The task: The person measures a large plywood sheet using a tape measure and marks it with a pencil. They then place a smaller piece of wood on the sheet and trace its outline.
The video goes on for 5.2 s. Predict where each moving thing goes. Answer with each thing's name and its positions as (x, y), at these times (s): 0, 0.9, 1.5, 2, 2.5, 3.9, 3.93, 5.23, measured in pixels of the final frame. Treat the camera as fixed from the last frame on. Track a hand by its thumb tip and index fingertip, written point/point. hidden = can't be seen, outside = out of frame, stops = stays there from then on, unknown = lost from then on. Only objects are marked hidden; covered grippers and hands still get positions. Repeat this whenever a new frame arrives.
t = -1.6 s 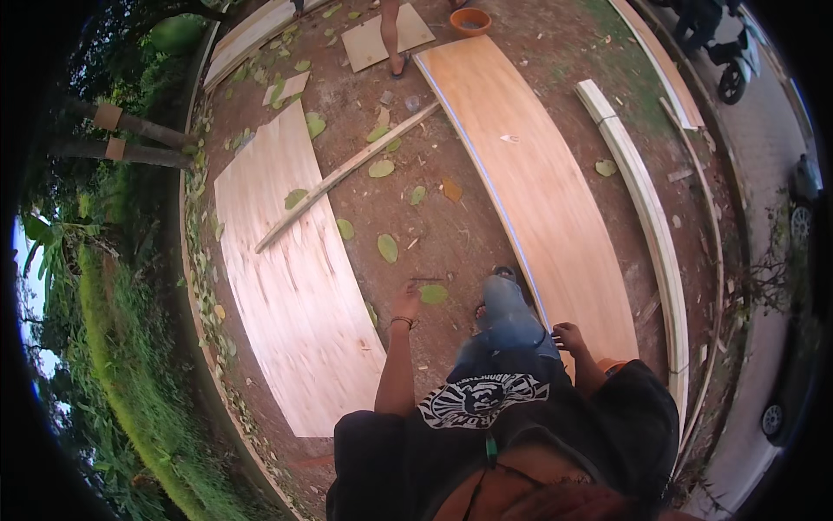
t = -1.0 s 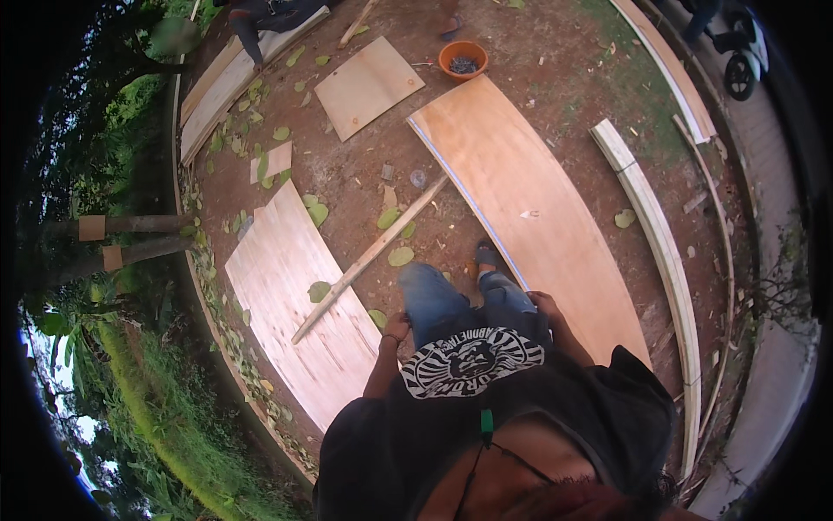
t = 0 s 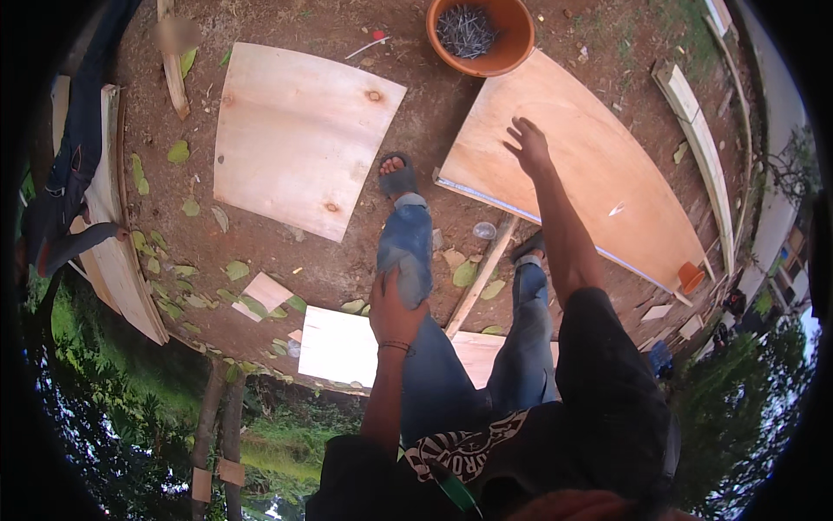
short pencil: hidden hidden (507, 36) (539, 294) hidden hidden hidden (665, 293)
left hand: (424, 303)/(394, 268) (385, 305)/(356, 266) (404, 308)/(375, 272) (419, 291)/(399, 260) (618, 285)/(615, 268) (664, 325)/(664, 318) (664, 324)/(664, 317) (666, 286)/(677, 279)
right hand: (513, 118)/(517, 118) (491, 34)/(507, 31) (518, 34)/(517, 31) (545, 292)/(540, 291) (572, 382)/(569, 380) (633, 365)/(631, 365) (635, 363)/(633, 362) (665, 292)/(664, 293)

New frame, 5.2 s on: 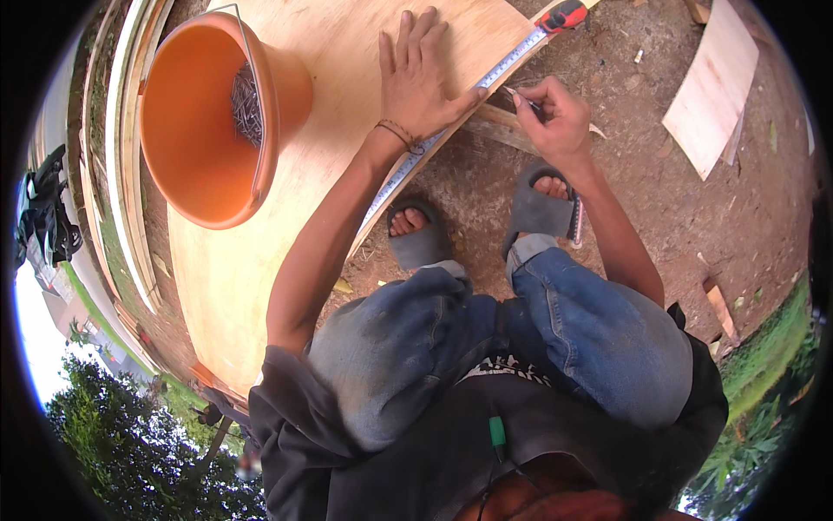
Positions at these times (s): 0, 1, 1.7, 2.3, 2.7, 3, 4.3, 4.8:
orange bucket of nails with wire handle: (221, 120) (221, 120) (221, 120) (221, 120) (221, 120) (221, 120) (639, 153) (654, 175)
short pencil: (523, 100) (511, 105) (513, 107) (510, 108) (529, 120) (498, 109) hidden hidden
right hand: (514, 100)/(523, 101) (502, 106)/(510, 102) (503, 103)/(510, 106) (502, 107)/(511, 108) (532, 116)/(523, 114) (503, 111)/(488, 101) unknown

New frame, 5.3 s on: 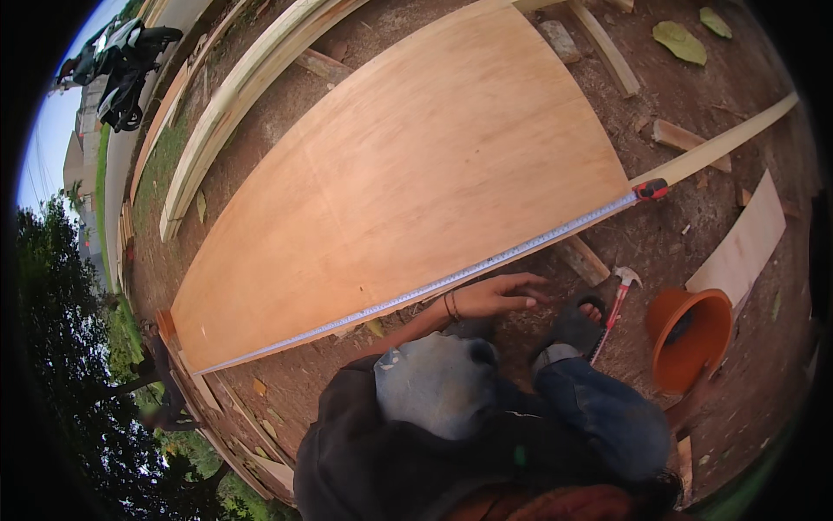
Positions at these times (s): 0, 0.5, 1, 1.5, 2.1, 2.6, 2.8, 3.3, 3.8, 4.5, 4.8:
red tape measure with extended blade: (475, 270) (374, 311) (392, 290) (387, 295) (428, 287) (372, 301) (372, 303) (372, 302) (366, 303) (370, 297) (350, 306)
left hand: (532, 306)/(546, 284) (403, 295)/(393, 287) (333, 312)/(336, 325) (327, 310)/(326, 318) (325, 322)/(315, 333) (331, 322)/(304, 343) (335, 317)/(310, 324) (331, 319)/(306, 323) (334, 314)/(312, 318) (332, 313)/(307, 318) (336, 304)/(311, 311)
right hand: (711, 361)/(725, 368) (707, 241)/(735, 220) (673, 195)/(683, 153) (664, 197)/(665, 156) (650, 201)/(644, 159) (633, 187)/(621, 150) (627, 195)/(616, 158) (608, 214)/(599, 173) (602, 214)/(590, 166) (596, 210)/(591, 160) (607, 202)/(595, 154)

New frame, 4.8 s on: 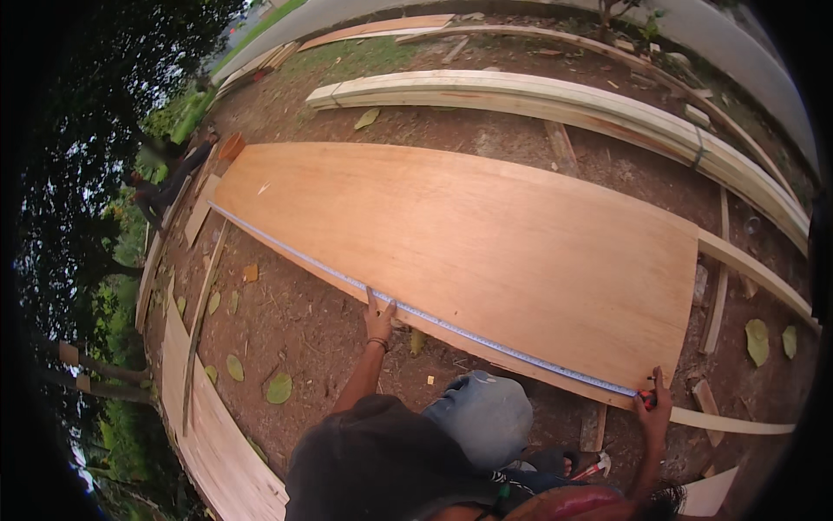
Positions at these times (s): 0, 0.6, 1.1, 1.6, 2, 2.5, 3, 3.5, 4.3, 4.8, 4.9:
red tape measure with extended blade: (429, 318) (434, 323) (427, 311) (429, 291) (444, 270) (449, 267) (448, 278) (445, 267) (438, 261) (442, 258) (447, 263)
long orange-brown plywood sheet: (475, 241) (475, 241) (475, 241) (475, 241) (475, 241) (475, 241) (475, 241) (473, 250) (457, 255) stops
left hand: (406, 303)/(380, 287) (400, 300)/(373, 287) (392, 285)/(368, 275) (396, 266)/(373, 254) (416, 254)/(393, 241) (425, 251)/(398, 238) (377, 295)/(361, 303) (368, 288)/(381, 284) (363, 304)/(379, 293) (361, 308)/(378, 298) (364, 310)/(382, 301)
right hand: (646, 403)/(667, 367) (645, 402)/(661, 366) (624, 408)/(642, 374) (621, 403)/(639, 372) (641, 403)/(658, 370) (655, 393)/(670, 358) (639, 373)/(652, 337) (643, 360)/(653, 329) (640, 337)/(648, 309) (652, 336)/(661, 302) (655, 339)/(665, 307)

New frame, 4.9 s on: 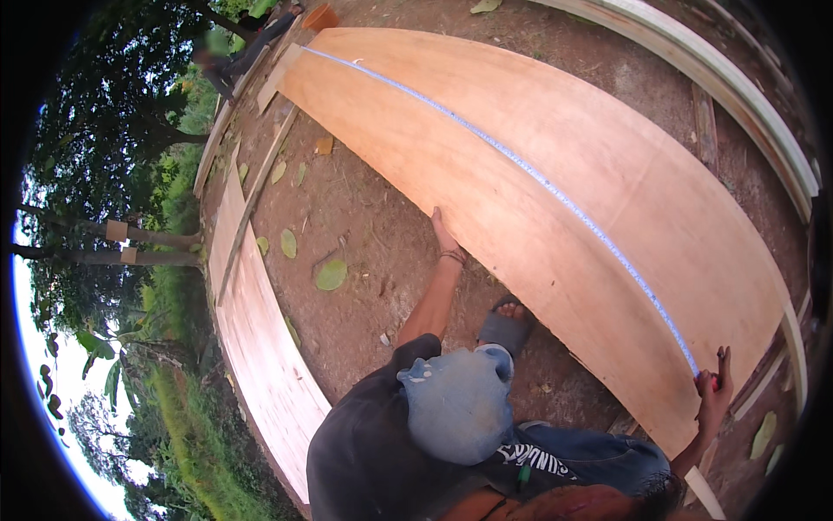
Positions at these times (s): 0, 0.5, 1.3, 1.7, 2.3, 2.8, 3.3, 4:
red tape measure with extended blade: (544, 181) (534, 173) (568, 187) (574, 185) (550, 196) (564, 161) (566, 148) (573, 122)
left hand: (435, 204)/(456, 198) (476, 191)/(447, 165) (572, 195)/(558, 153) (573, 203)/(564, 162) (536, 187)/(537, 160) (557, 177)/(548, 142) (553, 151)/(543, 117) (544, 106)/(550, 84)
right hand: (707, 373)/(729, 347) (684, 362)/(708, 339) (701, 364)/(727, 341) (716, 376)/(741, 353) (712, 371)/(739, 352) (730, 370)/(755, 355) (736, 371)/(760, 358) (755, 382)/(777, 370)

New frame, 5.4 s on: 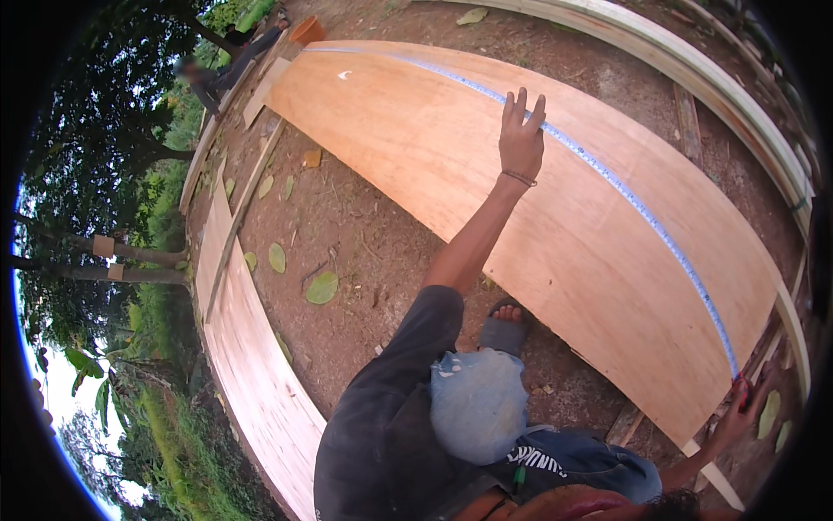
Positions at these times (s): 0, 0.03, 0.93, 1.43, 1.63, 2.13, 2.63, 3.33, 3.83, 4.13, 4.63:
red tape measure with extended blade: (560, 135) (559, 138) (560, 128) (568, 116) (572, 119) (603, 146) (660, 201) (695, 194) (680, 186) (693, 188) (689, 182)
left hand: (539, 121)/(545, 94) (535, 123)/(542, 97) (529, 104)/(533, 81) (542, 97)/(547, 72) (548, 103)/(554, 78) (564, 114)/(567, 95) (587, 168)/(597, 130) (693, 233)/(691, 186) unknown
right hand: (748, 384)/(769, 369) (746, 383)/(768, 369) (752, 376)/(775, 362) (761, 375)/(783, 362) (763, 374)/(785, 360) (766, 364)/(783, 352) (761, 335)/(783, 318) (769, 274)/(781, 256) (773, 287)/(787, 271) stops

